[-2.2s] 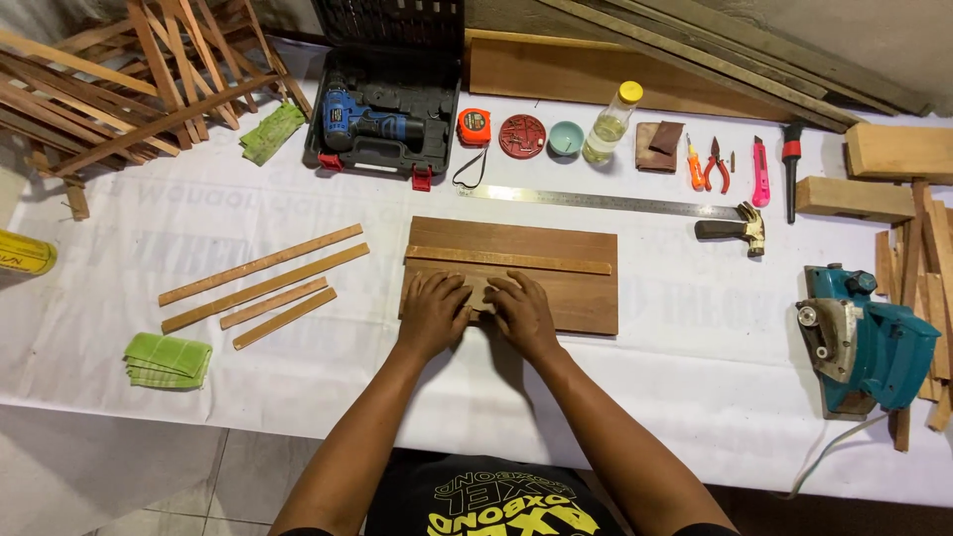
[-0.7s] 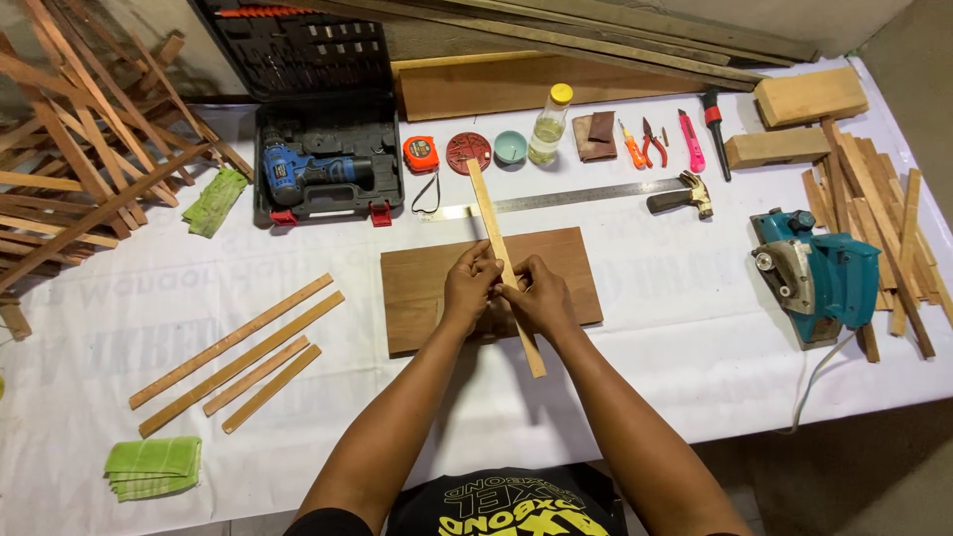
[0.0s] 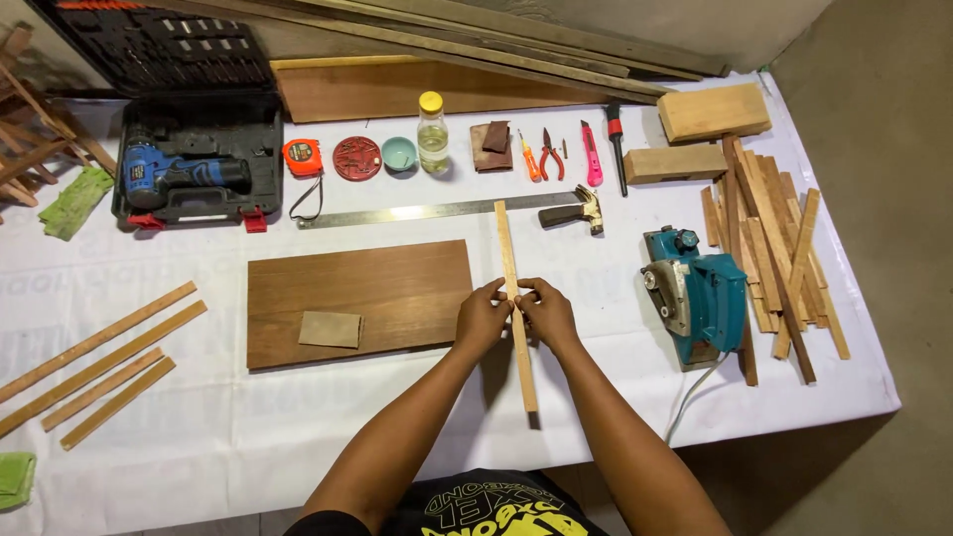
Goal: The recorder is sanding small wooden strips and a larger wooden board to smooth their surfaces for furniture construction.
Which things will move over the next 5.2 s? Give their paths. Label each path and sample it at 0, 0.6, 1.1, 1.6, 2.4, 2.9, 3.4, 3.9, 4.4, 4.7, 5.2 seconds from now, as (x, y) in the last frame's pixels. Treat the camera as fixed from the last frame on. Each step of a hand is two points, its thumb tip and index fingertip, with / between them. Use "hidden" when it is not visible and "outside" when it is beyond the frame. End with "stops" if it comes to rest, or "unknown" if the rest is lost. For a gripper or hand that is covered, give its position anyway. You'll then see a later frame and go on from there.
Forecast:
long light wooden strip: (517, 310) (539, 311) (530, 316) stops
long light wooden strip: (89, 344) (89, 344) (89, 344) (89, 344) (89, 344) (89, 344) (116, 335) (109, 322) (152, 294) (219, 294) (301, 293)
left hand: (510, 303)/(504, 279) (533, 313)/(525, 286) (529, 303)/(519, 281) (379, 312)/(376, 288) (243, 323)/(235, 303) (133, 336)/(120, 321) (89, 354)/(82, 338) (72, 343)/(67, 327) (114, 314)/(107, 301) (175, 311)/(165, 293) (262, 313)/(254, 294)
right hand: (518, 298)/(519, 285) (542, 304)/(543, 293) (528, 292)/(529, 280) (381, 301)/(384, 288) (246, 321)/(245, 305) (146, 332)/(140, 316) (107, 336)/(100, 322) (107, 323)/(106, 311) (153, 296)/(154, 287) (225, 290)/(230, 285) (304, 302)/(309, 284)

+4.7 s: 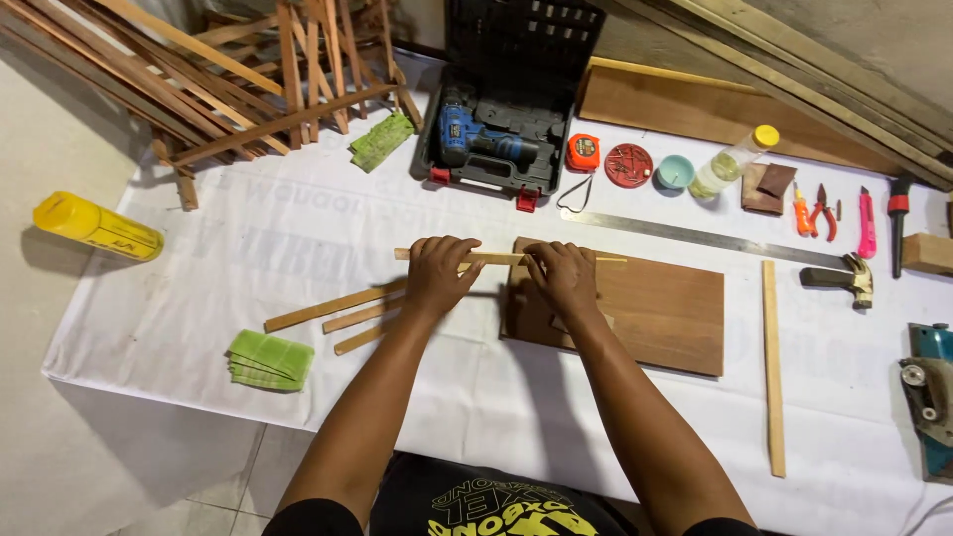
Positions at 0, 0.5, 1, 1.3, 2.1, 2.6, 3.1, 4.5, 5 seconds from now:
long light wooden strip: (509, 258) (583, 278) (594, 297) (605, 298) (622, 305) stops
folded tan sandpaper: (582, 322) (582, 322) (582, 322) (582, 322) (582, 322) (585, 335) (503, 347) (438, 360) (438, 360)
left hand: (482, 263)/(477, 244) (548, 286)/(544, 267) (567, 291)/(554, 288) (577, 292)/(565, 290) (589, 309)/(586, 296) (580, 338)/(581, 309) (489, 341)/(492, 332) (799, 362)/(802, 347) (907, 381)/(914, 360)
right hand: (527, 256)/(527, 253) (597, 288)/(601, 272) (613, 296)/(616, 296) (622, 300)/(626, 301) (638, 312)/(640, 299) (596, 334)/(605, 318) (516, 339)/(517, 331) (812, 365)/(816, 354) (919, 381)/(928, 371)

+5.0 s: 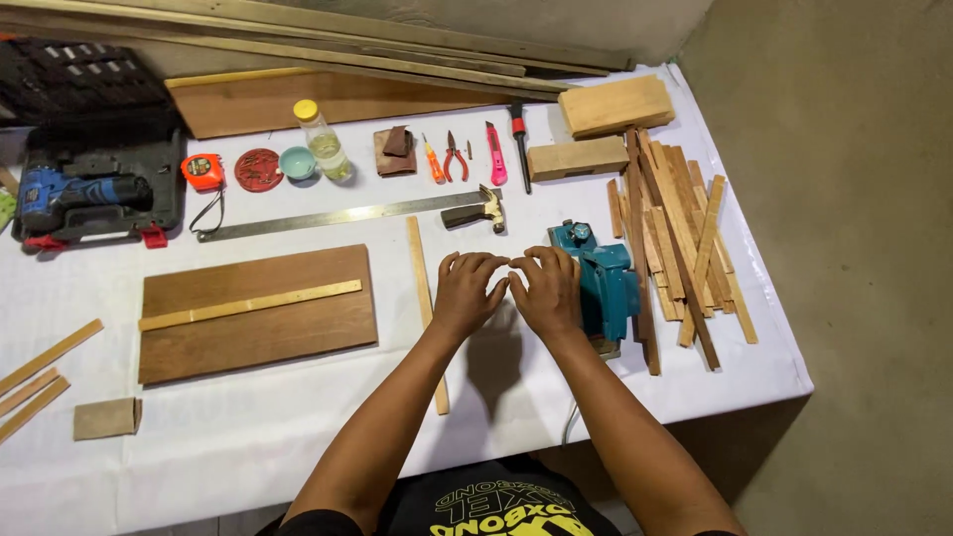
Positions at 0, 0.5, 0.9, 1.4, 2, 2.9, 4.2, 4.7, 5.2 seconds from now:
teal electric planer: (599, 289) (599, 289) (607, 281) (615, 276) (526, 266) (401, 280) (266, 295) (250, 294) (309, 289)
left hand: (506, 282)/(503, 261) (574, 279)/(576, 252) (594, 286)/(597, 246) (599, 287)/(594, 246) (525, 286)/(505, 242) (409, 302)/(370, 267) (219, 326)/(205, 311) (223, 326)/(181, 297) (307, 273)/(291, 249)
right hand: (512, 278)/(514, 267) (581, 273)/(592, 245) (594, 278)/(621, 239) (612, 278)/(624, 242) (530, 272)/(534, 235) (411, 290)/(395, 253) (264, 307)/(268, 279) (241, 313)/(246, 283) (322, 293)/(324, 266)

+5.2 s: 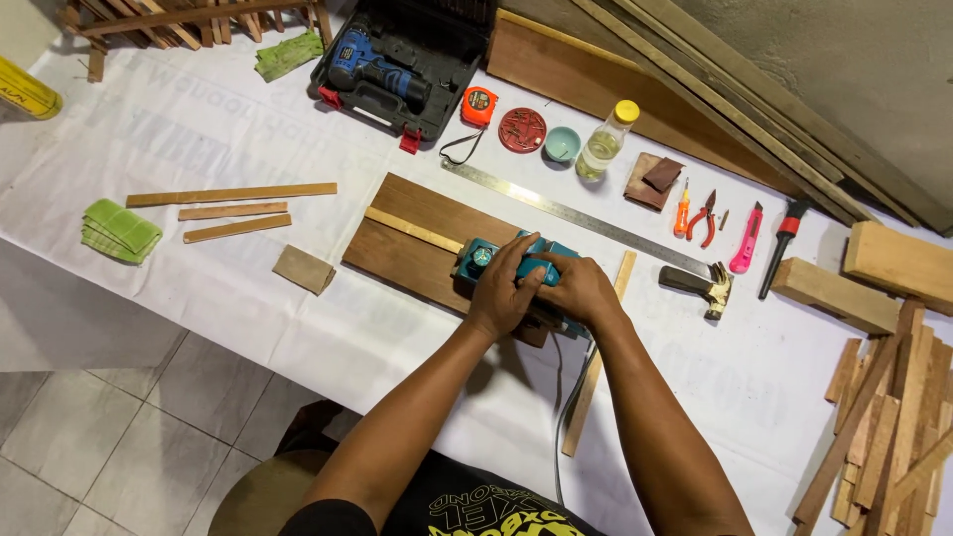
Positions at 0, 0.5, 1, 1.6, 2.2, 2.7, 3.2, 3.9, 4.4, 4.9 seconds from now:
teal electric planer: (521, 275) (481, 250) (424, 225) (494, 270) (474, 261) (388, 224) (458, 246) (521, 274) (444, 241) (473, 253)
left hand: (542, 269)/(534, 235) (494, 234)/(505, 222) (434, 205)/(451, 201) (514, 253)/(530, 252) (488, 241)/(506, 237) (387, 200)/(412, 199) (471, 234)/(488, 227) (541, 268)/(554, 257) (455, 236)/(474, 226) (488, 250)/(505, 241)
right hand: (530, 285)/(538, 258) (488, 261)/(499, 238) (434, 235)/(451, 223) (503, 276)/(520, 268) (485, 267)/(503, 254) (398, 232)/(422, 226) (471, 260)/(488, 248) (531, 290)/(546, 280) (455, 262)/(470, 249) (480, 272)/(497, 262)

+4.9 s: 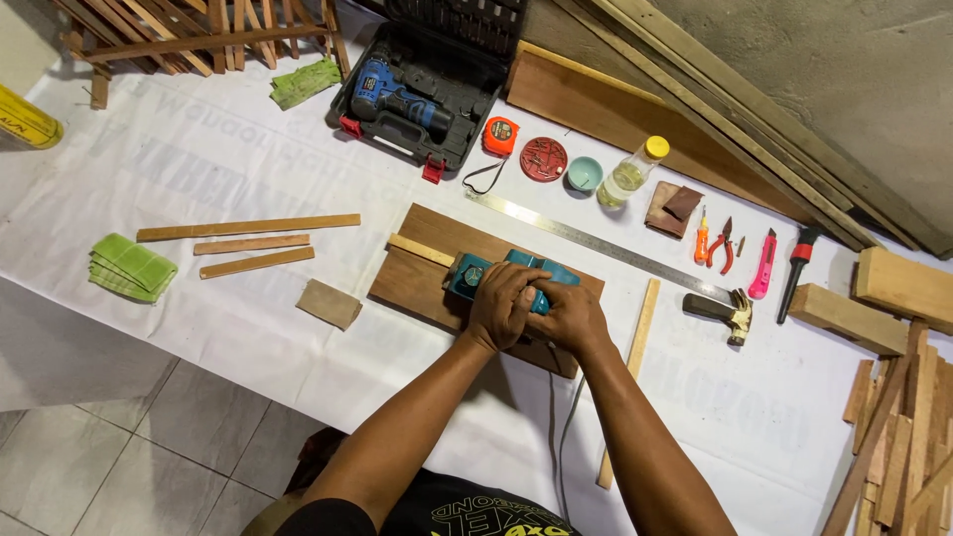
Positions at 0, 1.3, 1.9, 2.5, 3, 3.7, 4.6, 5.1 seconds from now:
teal electric planer: (511, 287) (445, 261) (480, 278) (595, 336) (586, 324) (439, 265) (613, 347) (621, 345)
left hand: (533, 287)/(545, 275) (452, 262)/(470, 249) (492, 278)/(506, 263) (619, 341)/(627, 321) (605, 331)/(615, 313) (442, 268)/(464, 254) (638, 356)/(644, 336) (647, 357)/(653, 336)
right hand: (517, 306)/(530, 294) (445, 285)/(457, 262) (480, 299)/(491, 279) (597, 354)/(604, 332) (586, 344)/(594, 323) (438, 290)/(451, 266) (613, 365)/(618, 335) (623, 369)/(628, 342)

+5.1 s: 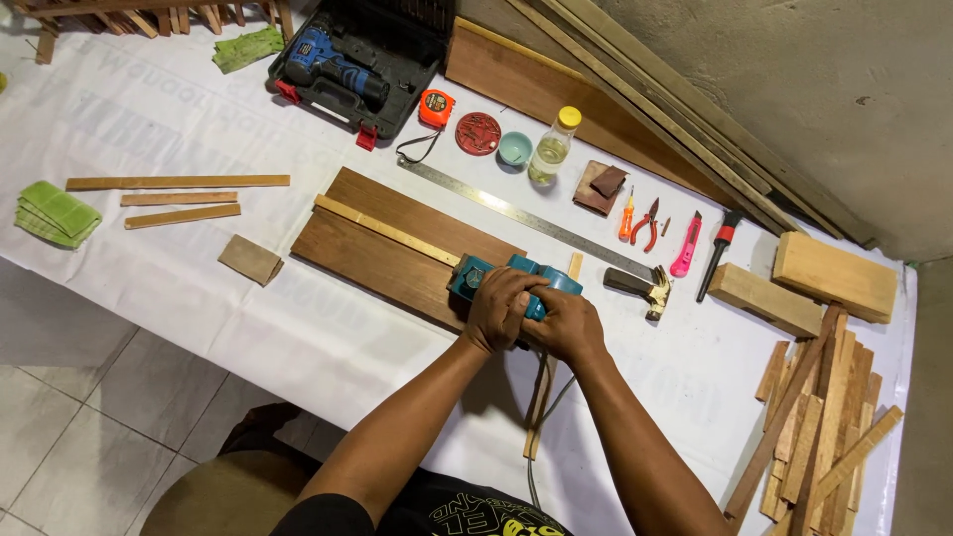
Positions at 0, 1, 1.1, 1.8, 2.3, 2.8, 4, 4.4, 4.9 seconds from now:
teal electric planer: (515, 290) (389, 226) (384, 224) (466, 273) (544, 313) (594, 345) (686, 414) (691, 423) (719, 436)
left hand: (527, 294)/(543, 281) (349, 198)/(379, 194) (343, 195)/(373, 192) (456, 258)/(474, 246) (533, 328)/(552, 291) (596, 351)/(617, 320) (717, 421)/(736, 399) (705, 413)/(726, 389) (552, 318)/(562, 300)
right hand: (519, 315)/(530, 294) (355, 229)/(376, 213) (348, 224)/(368, 210) (458, 285)/(472, 260) (541, 335)/(558, 305) (600, 362)/(621, 335) (719, 433)/(741, 414) (735, 425)/(768, 404) (553, 316)/(564, 295)

